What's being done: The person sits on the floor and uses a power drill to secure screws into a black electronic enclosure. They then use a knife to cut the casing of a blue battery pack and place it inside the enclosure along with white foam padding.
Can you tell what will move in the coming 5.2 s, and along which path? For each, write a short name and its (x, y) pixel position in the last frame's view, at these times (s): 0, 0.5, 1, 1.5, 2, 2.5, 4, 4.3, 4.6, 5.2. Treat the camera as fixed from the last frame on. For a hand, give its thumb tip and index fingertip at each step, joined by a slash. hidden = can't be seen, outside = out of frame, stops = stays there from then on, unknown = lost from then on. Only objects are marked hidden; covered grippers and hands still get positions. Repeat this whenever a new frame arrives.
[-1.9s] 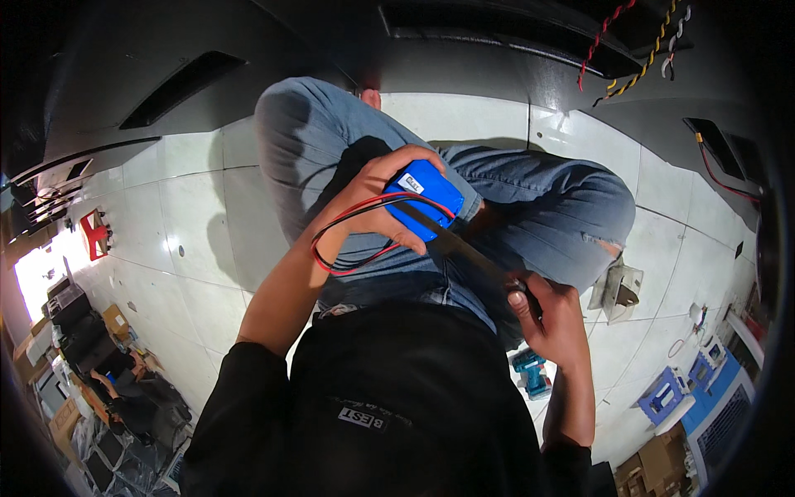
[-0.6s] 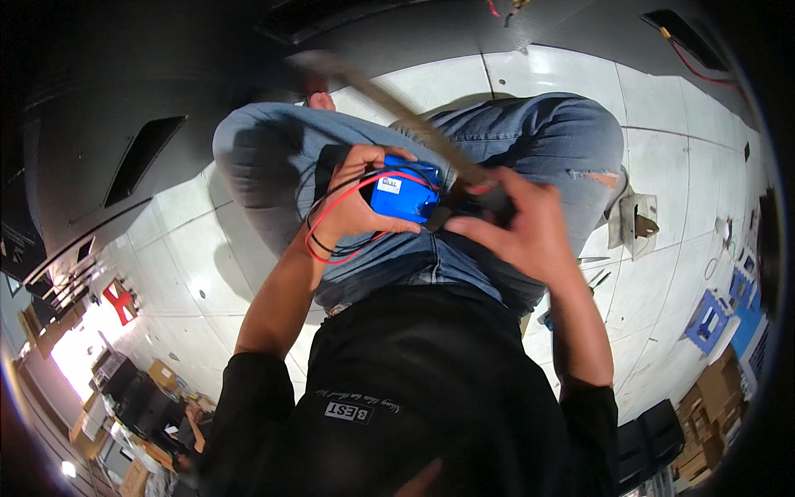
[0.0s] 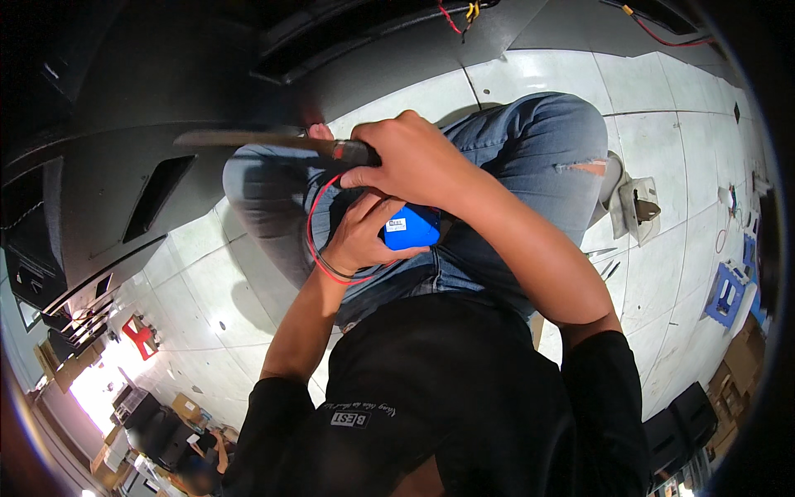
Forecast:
blue battery pack with red and black leads: (410, 227) (406, 210) (295, 300) (324, 296) (328, 300) (326, 303) (337, 305) (337, 300) (342, 299) (342, 295)
long knife with black handle: (286, 142) (452, 202) (294, 255) (303, 287) (310, 283) (318, 290) (346, 295) (337, 287) (342, 285) (336, 249)
left hand: (419, 246)/(413, 193) (415, 242)/(412, 173) (320, 331)/(278, 262) (350, 324)/(303, 263) (356, 319)/(303, 273) (353, 323)/(301, 272) (360, 324)/(315, 280) (363, 319)/(319, 279) (367, 318)/(324, 280) (367, 311)/(313, 267)
right hand: (351, 172)/(372, 149) (504, 212)/(514, 222) (370, 255)/(400, 255) (347, 273)/(384, 263) (362, 276)/(401, 273) (376, 281)/(409, 280) (405, 295)/(438, 300) (397, 292)/(432, 297) (396, 293)/(431, 298) (391, 281)/(420, 276)

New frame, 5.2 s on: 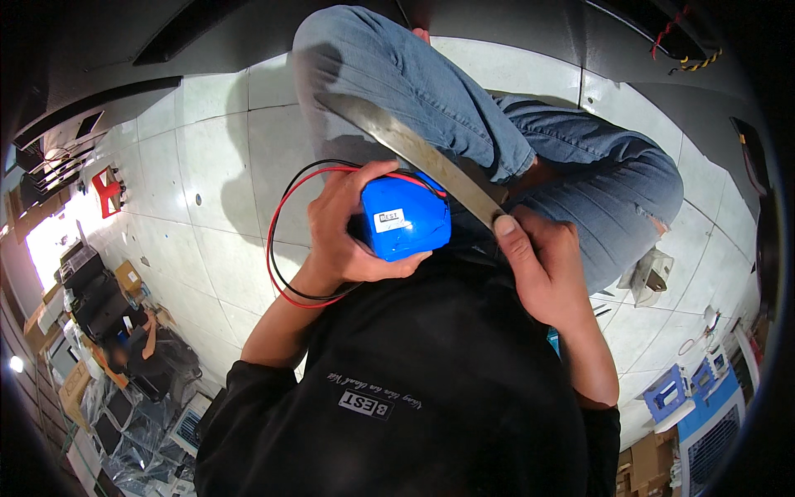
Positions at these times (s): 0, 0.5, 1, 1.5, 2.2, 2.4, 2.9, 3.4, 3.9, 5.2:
blue battery pack with red and black leads: (406, 216) (414, 220) (399, 212) (382, 214) (382, 218) (382, 219) (383, 218) (390, 210) (397, 213) (411, 211)
long knife with black handle: (429, 160) (393, 91) (453, 118) (388, 192) (405, 210) (420, 219) (402, 216) (385, 201) (385, 204) (403, 220)
left hand: (421, 247)/(391, 167) (427, 247)/(409, 172) (411, 248)/(388, 162) (397, 254)/(374, 178) (397, 253)/(378, 186) (397, 256)/(375, 170) (398, 258)/(379, 167) (401, 250)/(384, 172) (401, 252)/(385, 159) (431, 240)/(385, 174)
right hand: (489, 227)/(505, 236) (398, 216)/(462, 170) (516, 188)/(520, 202) (455, 210)/(480, 203) (475, 233)/(496, 240) (489, 241)/(508, 249) (477, 239)/(496, 245) (457, 229)/(481, 237) (460, 232)/(480, 242) (473, 256)/(488, 266)

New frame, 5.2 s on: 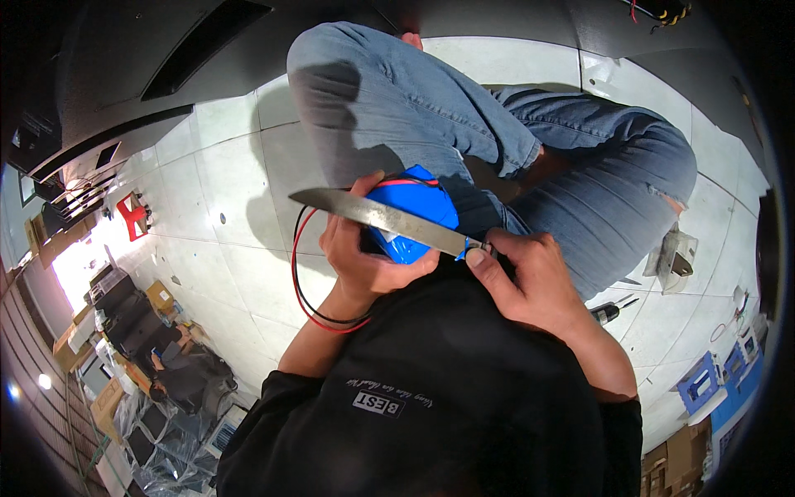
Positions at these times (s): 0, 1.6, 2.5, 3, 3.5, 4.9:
blue battery pack with red and black leads: (411, 215) (552, 239) (495, 233) (490, 261) (451, 203) (424, 226)
long knife with black handle: (404, 224) (627, 288) (644, 286) stops
left hand: (435, 242)/(380, 181) (553, 292)/(533, 154) (507, 286)/(491, 177) (501, 312)/(486, 191) (454, 213)/(422, 129) (349, 195)/(393, 165)
right hand: (476, 254)/(495, 263) (617, 288)/(617, 290) (664, 230)/(651, 216) (541, 226)/(529, 233) (674, 166)/(657, 159) outside

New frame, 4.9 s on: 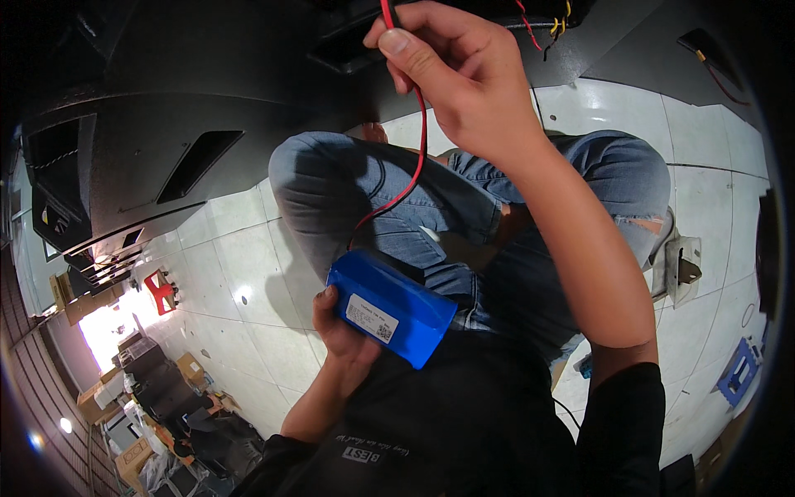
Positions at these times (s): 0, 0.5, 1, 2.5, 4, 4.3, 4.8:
blue battery pack with red and black leads: (391, 307) (393, 304) (393, 297) (388, 250) (410, 70) (447, 23) outside
left hand: (323, 289)/(361, 258) (328, 283)/(363, 254) (310, 279)/(360, 239) (269, 211)/(345, 158) (281, 50)/(350, 21) (318, 10)/outside outside
right hand: (388, 35)/(375, 51) (365, 62)/(361, 77) (435, 110)/(462, 58) (354, 45)/outside unknown

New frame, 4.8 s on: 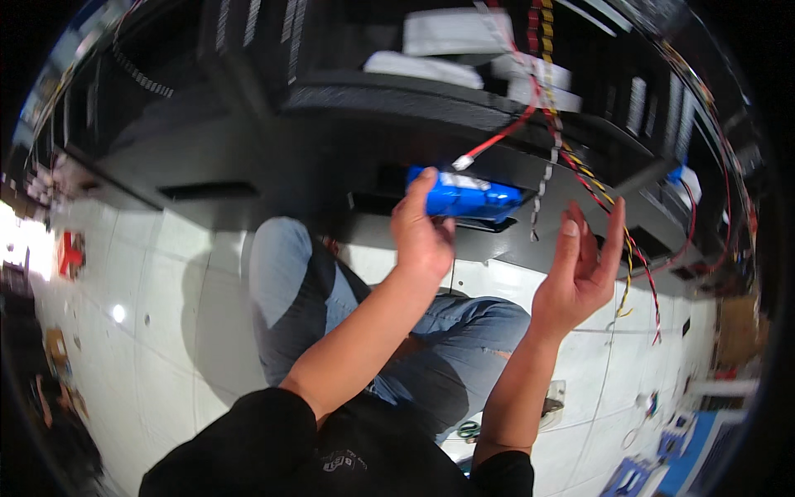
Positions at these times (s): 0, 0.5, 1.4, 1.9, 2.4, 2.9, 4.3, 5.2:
blue battery pack with red and black leads: (465, 196) (452, 198) (449, 171) (449, 178) stops
bunch of twisted colored wires: (581, 174) (560, 172) stops
left hand: (427, 172)/(425, 178) (456, 184)/(425, 190) (437, 193)/(427, 173) (381, 327)/(387, 304) (288, 258)/(280, 232) (292, 258)/(283, 232) (292, 270)/(288, 244) (307, 285)/(302, 261)
right hand: (569, 224)/(615, 202) (491, 221)/(530, 205) (450, 183)/(463, 182) (451, 185)/(468, 185) (419, 214)/(432, 190) (409, 206)/(414, 158) (379, 252)/(395, 209) (534, 104)/(527, 87)

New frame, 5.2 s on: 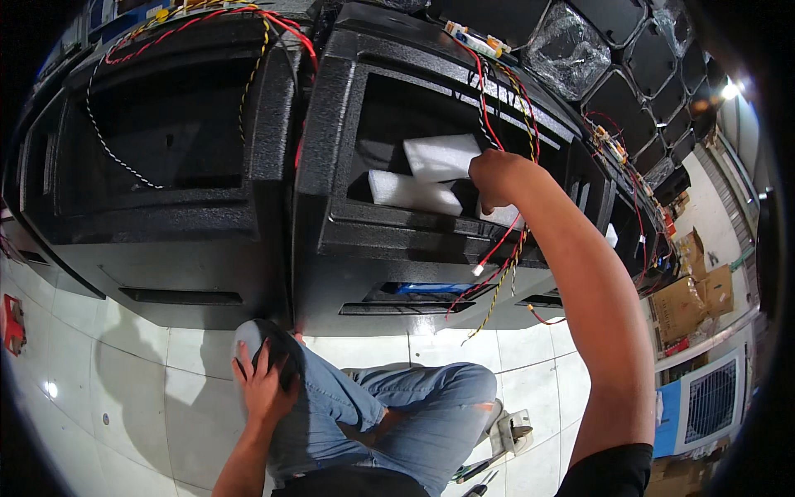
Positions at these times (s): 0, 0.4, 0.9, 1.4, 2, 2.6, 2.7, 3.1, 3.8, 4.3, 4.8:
white foam block: (442, 158) (456, 157) (460, 295) (388, 313) (393, 319) (396, 309) (396, 310) (391, 300) (384, 314) (396, 319) (393, 312)
left hand: (293, 378)/(284, 356) (295, 377)/(286, 354) (301, 375)/(291, 350) (370, 328)/(365, 296) (374, 318)/(371, 304) (372, 308)/(368, 296) (371, 308)/(367, 298) (369, 307)/(373, 301) (368, 315)/(372, 302) (373, 303)/(378, 307) (377, 316)/(362, 281)
right hand: (493, 205)/(484, 188) (499, 194)/(492, 180) (460, 329)/(494, 286) (388, 341)/(418, 319) (383, 360)/(427, 330) (383, 342)/(421, 314) (381, 340)/(420, 309) (385, 331)/(412, 287) (392, 335)/(409, 310) (400, 340)/(412, 310) (404, 320)/(411, 298)

